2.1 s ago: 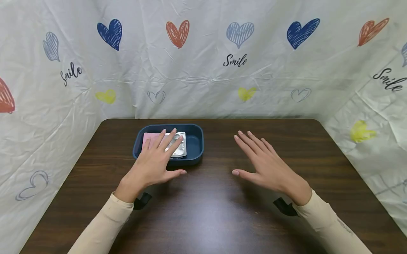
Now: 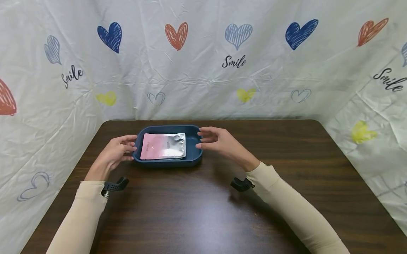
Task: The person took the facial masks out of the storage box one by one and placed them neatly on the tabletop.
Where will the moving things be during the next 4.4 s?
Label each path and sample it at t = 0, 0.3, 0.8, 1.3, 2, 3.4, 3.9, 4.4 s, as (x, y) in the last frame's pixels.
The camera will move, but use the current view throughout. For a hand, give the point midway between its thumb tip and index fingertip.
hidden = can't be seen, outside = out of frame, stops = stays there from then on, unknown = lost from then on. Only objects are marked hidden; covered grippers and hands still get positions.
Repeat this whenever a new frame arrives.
pink and silver facial mask packet: (163, 146) (163, 146) (163, 146) (163, 146) (162, 146) (167, 140) (183, 136) (200, 136)
right hand: (203, 138) (196, 137) (186, 133) (178, 136) (182, 135) (186, 135) (204, 132) (222, 132)

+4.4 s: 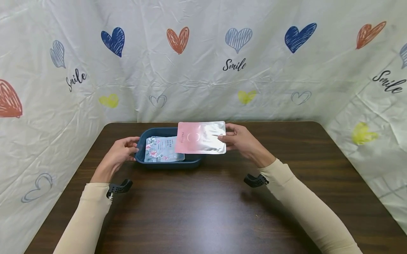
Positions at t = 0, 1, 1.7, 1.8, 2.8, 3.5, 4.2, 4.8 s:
pink and silver facial mask packet: (201, 138) (226, 142) (232, 148) (232, 150) (225, 155) stops
right hand: (223, 134) (248, 139) (253, 143) (253, 144) (253, 146) (243, 141) (224, 137) (210, 135)

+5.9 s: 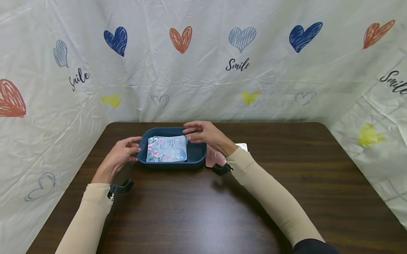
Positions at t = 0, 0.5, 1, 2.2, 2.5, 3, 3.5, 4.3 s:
right hand: (190, 132) (184, 134) (182, 140) (184, 137) (184, 137) (179, 143) (180, 140) (179, 145)

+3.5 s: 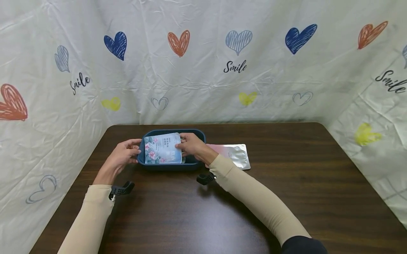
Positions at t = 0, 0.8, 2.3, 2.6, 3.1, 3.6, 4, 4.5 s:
blue floral facial mask packet: (163, 149) (164, 149) (168, 144) (175, 142) (190, 141) (206, 140) (217, 141) (232, 140)
right hand: (179, 141) (179, 146) (189, 139) (195, 138) (210, 136) (227, 136) (238, 137) (254, 137)

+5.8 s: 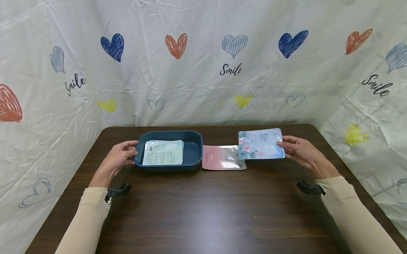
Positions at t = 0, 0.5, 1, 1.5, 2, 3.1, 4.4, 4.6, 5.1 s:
blue floral facial mask packet: (261, 144) (268, 149) (270, 153) (270, 154) stops
right hand: (284, 141) (291, 145) (294, 148) (291, 150) (292, 153) (279, 144) (228, 133) (219, 134) (198, 133)

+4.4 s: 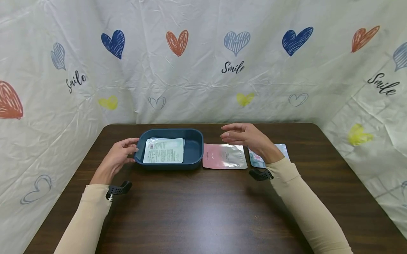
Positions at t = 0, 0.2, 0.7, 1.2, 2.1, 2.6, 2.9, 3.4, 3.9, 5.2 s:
pale green facial mask packet: (163, 150) (163, 150) (163, 150) (163, 150) (163, 150) (163, 150) (163, 149) (161, 149) (162, 148) (198, 145)
right hand: (229, 132) (220, 133) (199, 132) (184, 135) (179, 142) (180, 142) (183, 139) (175, 144) (176, 145) (218, 141)

